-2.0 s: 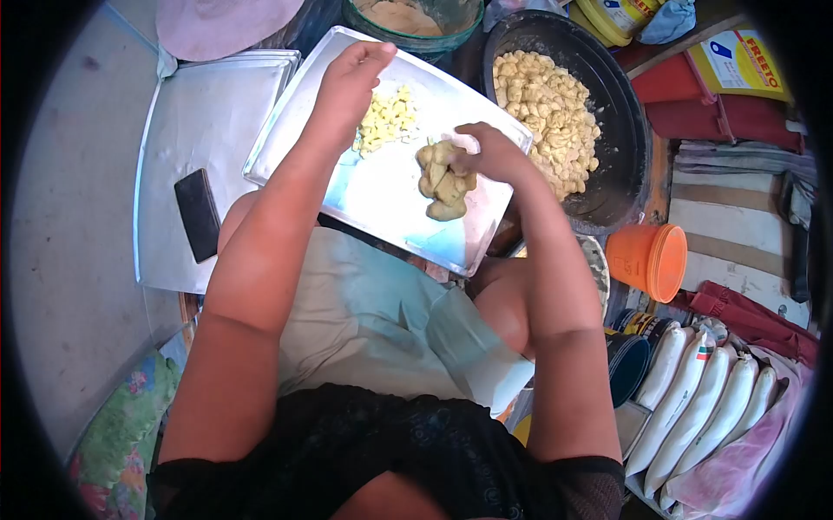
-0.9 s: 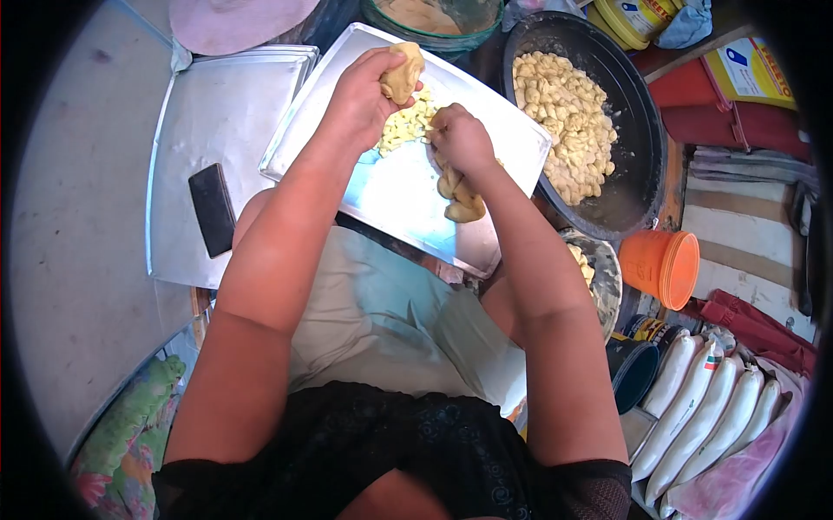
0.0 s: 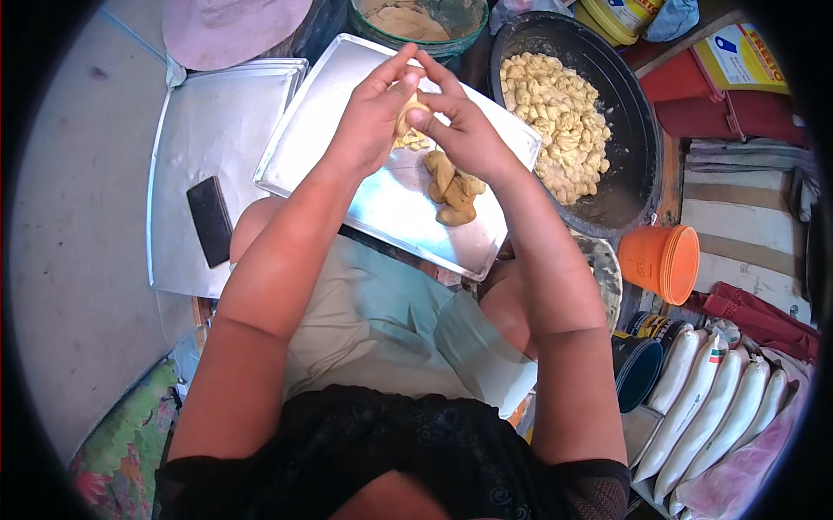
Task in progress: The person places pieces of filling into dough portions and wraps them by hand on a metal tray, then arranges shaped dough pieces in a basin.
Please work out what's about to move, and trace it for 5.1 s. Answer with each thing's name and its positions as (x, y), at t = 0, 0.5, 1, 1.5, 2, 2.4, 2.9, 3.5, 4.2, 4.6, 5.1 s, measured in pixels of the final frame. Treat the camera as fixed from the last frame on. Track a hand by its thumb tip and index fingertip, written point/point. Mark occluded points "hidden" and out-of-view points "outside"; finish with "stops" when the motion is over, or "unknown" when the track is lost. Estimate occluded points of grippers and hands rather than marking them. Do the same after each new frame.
dough portion: (411, 113) (447, 102) (450, 97) hidden hidden hidden hidden hidden hidden hidden hidden
dough portion: (437, 166) (437, 166) (437, 166) (436, 165) (440, 136) (434, 110) (426, 100) (352, 58) (386, 77) (404, 84) (406, 97)
dough portion: hidden hidden hidden hidden hidden hidden hidden (497, 120) (479, 147) stops
left hand: (413, 76)/(413, 52) (455, 102)/(454, 85) (440, 95)/(456, 83) (414, 81)/(420, 80) (433, 126)/(433, 112) (404, 102)/(410, 89) (398, 111)/(416, 87) (351, 65)/(357, 66) (382, 68)/(398, 65) (404, 68)/(420, 65) (397, 60)/(420, 75)
right hand: (406, 120)/(400, 104) (442, 101)/(457, 77) (466, 98)/(476, 80) (445, 181)/(445, 151) (462, 140)/(454, 114) (477, 122)/(472, 114) (473, 87)/(460, 79) (500, 111)/(493, 103) (400, 129)/(396, 122) (435, 59)/(442, 42) (391, 117)/(401, 88)

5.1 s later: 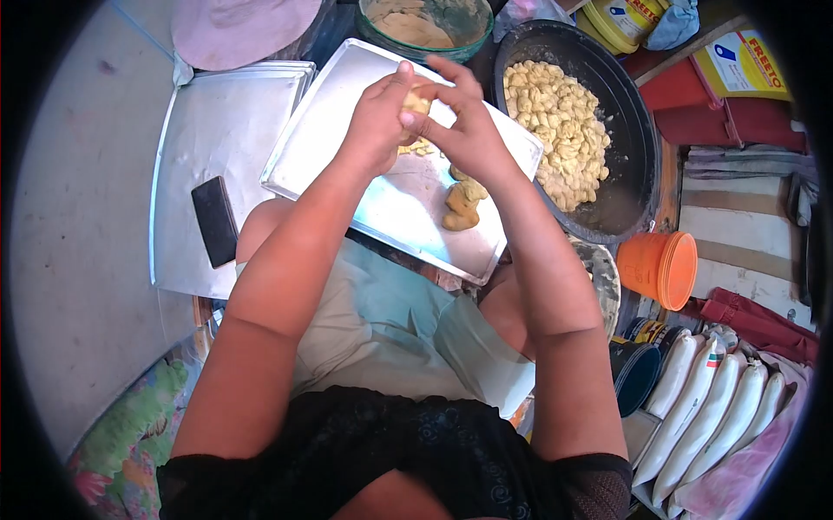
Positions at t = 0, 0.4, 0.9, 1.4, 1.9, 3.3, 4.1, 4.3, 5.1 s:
dough portion: (416, 104) (428, 129) (450, 108) hidden hidden hidden hidden hidden hidden
dough portion: (483, 153) (483, 153) (483, 153) (483, 153) (422, 109) (416, 122) (482, 94) (545, 106) hidden
dough portion: hidden hidden hidden (466, 169) (466, 169) (466, 169) (466, 169) (466, 169) (413, 97)
left hand: (409, 67)/(430, 83) (383, 46)/(410, 60) (450, 99)/(449, 89) (436, 89)/(432, 93) (433, 90)/(434, 94) (432, 92)/(437, 66) (444, 88)/(445, 91) (421, 68)/(424, 74) (422, 82)/(412, 70)
right hand: (402, 123)/(412, 95) (415, 141)/(429, 114) (447, 109)/(454, 89) (492, 142)/(502, 130) (445, 96)/(442, 93) (418, 120)/(410, 114) (474, 101)/(477, 85) (536, 115)/(539, 88) (442, 128)/(439, 128)

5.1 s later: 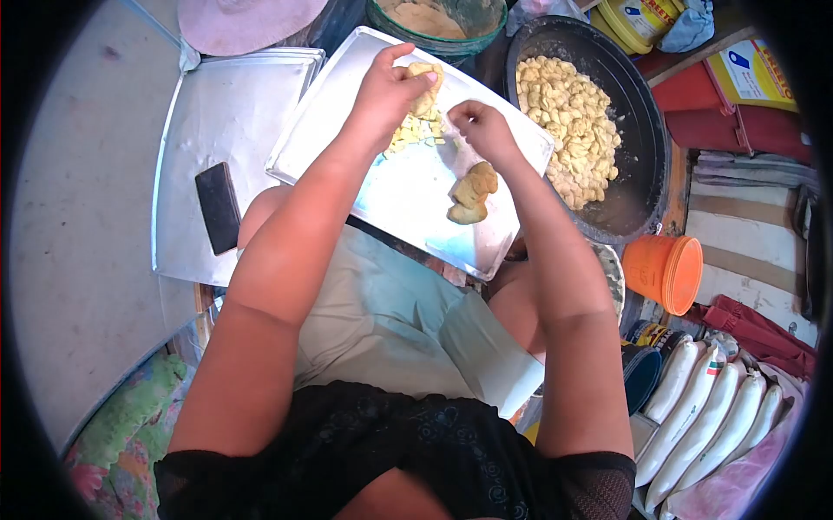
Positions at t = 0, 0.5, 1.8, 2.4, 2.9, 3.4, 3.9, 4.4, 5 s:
dough portion: (424, 86) (419, 76) (464, 92) (571, 79) hidden hidden hidden hidden hidden
dough portion: hidden hidden (489, 179) (489, 179) (488, 166) (448, 91) (431, 76) (429, 77) (479, 104)
left hand: (434, 71)/(424, 59) (417, 70)/(427, 57) (451, 72)/(466, 75) (453, 99)/(455, 91) (463, 143)/(462, 132) (450, 101)/(449, 85) (440, 91)/(439, 73) (441, 92)/(438, 73) (470, 101)/(484, 86)
right hand: (452, 119)/(449, 119) (439, 139)/(440, 134) (458, 88)/(463, 70) (534, 94)/(542, 84) (494, 165)/(487, 152) (461, 152)/(461, 137) (459, 207)/(446, 189) (433, 223)/(423, 217) (480, 96)/(484, 82)

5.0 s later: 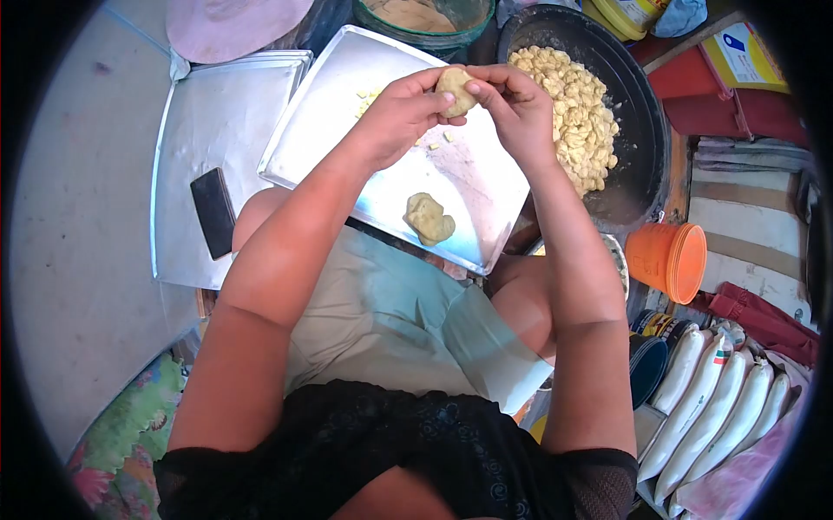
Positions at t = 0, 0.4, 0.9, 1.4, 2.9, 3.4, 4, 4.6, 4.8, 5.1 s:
dough portion: (454, 92) (449, 110) (456, 105) hidden hidden hidden hidden hidden hidden hidden
dough portion: (422, 209) (422, 209) (422, 209) hidden (444, 91) (427, 128) (455, 101) hidden hidden hidden
dough portion: (444, 227) (444, 227) (444, 227) (444, 227) (444, 227) (444, 227) (444, 227) (462, 180) (419, 108) (387, 59)
left hand: (453, 92)/(469, 77) (442, 88)/(461, 68) (453, 95)/(458, 68) (429, 219)/(436, 208) (443, 78)/(459, 81) (444, 80)/(431, 44) (438, 97)/(455, 85) (395, 58)/(401, 49) (427, 97)/(424, 83) (395, 69)/(402, 48)
right hand: (464, 87)/(469, 73) (450, 108)/(443, 104) (455, 105)/(455, 88) (494, 122)/(490, 106) (460, 82)/(467, 74) (417, 139)/(411, 116) (450, 119)/(449, 69) (464, 189)/(459, 168) (441, 103)/(439, 87) (429, 111)/(422, 94)

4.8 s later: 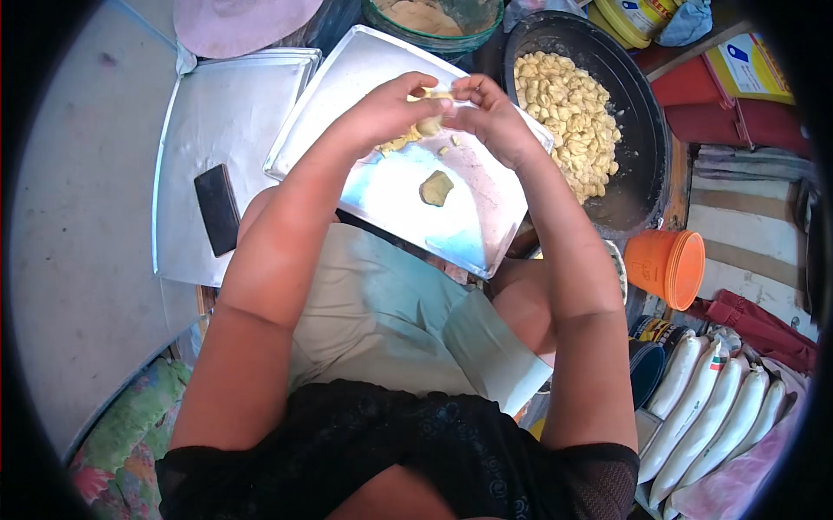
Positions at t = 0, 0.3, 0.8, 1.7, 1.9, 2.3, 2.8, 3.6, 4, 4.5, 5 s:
dough portion: (431, 112) (401, 62) (398, 54) (410, 61) (414, 63) (425, 77) (431, 84) (532, 98) hidden hidden hidden
dough portion: (436, 188) (436, 188) (436, 188) (436, 188) (436, 188) (436, 188) (436, 188) (460, 145) (474, 119) (456, 83) (558, 98)
small yellow filling piece: hidden hidden hidden hidden (466, 113) (476, 77) hidden hidden hidden hidden hidden
left hand: (440, 101)/(436, 87) (409, 72)/(416, 51) (404, 62)/(408, 45) (412, 64)/(415, 50) (416, 67)/(419, 53) (428, 71)/(433, 61) (434, 68)/(447, 59) (439, 197)/(442, 179) (475, 120)/(475, 100) (451, 76)/(458, 62) (449, 67)/(459, 54)
right hand: (453, 108)/(450, 91) (438, 115)/(431, 98) (453, 120)/(453, 116) (453, 104)/(451, 98) (472, 119)/(469, 109) (476, 81)/(481, 74) (429, 101)/(432, 76) (521, 105)/(523, 84) (486, 103)/(484, 93) (467, 101)/(468, 81) (537, 87)/(573, 72)

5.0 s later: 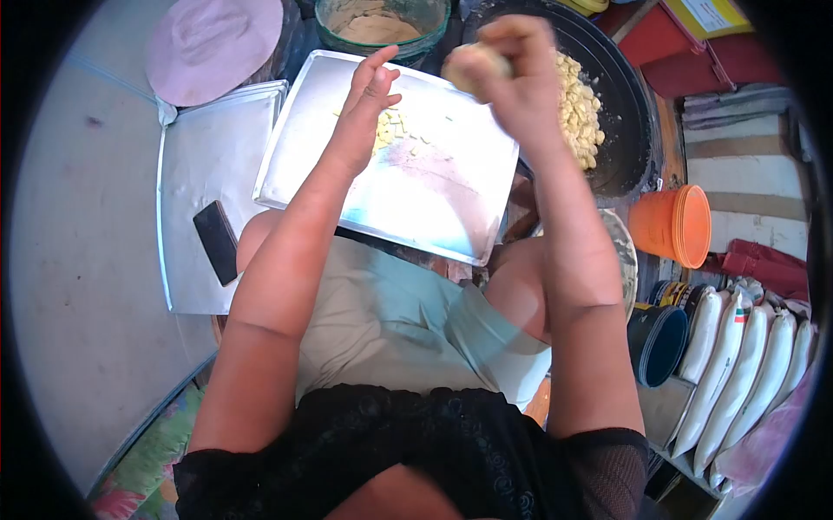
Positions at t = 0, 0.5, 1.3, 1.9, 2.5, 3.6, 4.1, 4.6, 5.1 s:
clump of dough pieces: hidden (603, 332) (569, 315) (586, 298) (583, 292) (583, 289) (575, 301) (576, 307) (561, 313)
left hand: (375, 70)/(394, 56) (634, 268)/(635, 241) (601, 300)/(597, 284) (608, 303)/(603, 287) (606, 301)/(602, 285) stops
right hand: (453, 65)/(483, 40) (594, 239)/(602, 222) (579, 304)/(574, 313) (555, 294)/(577, 298) (552, 284)/(570, 276) (557, 284)/(573, 277) (561, 285)/(580, 283) (566, 307)/(580, 303) (545, 327)/(546, 316)

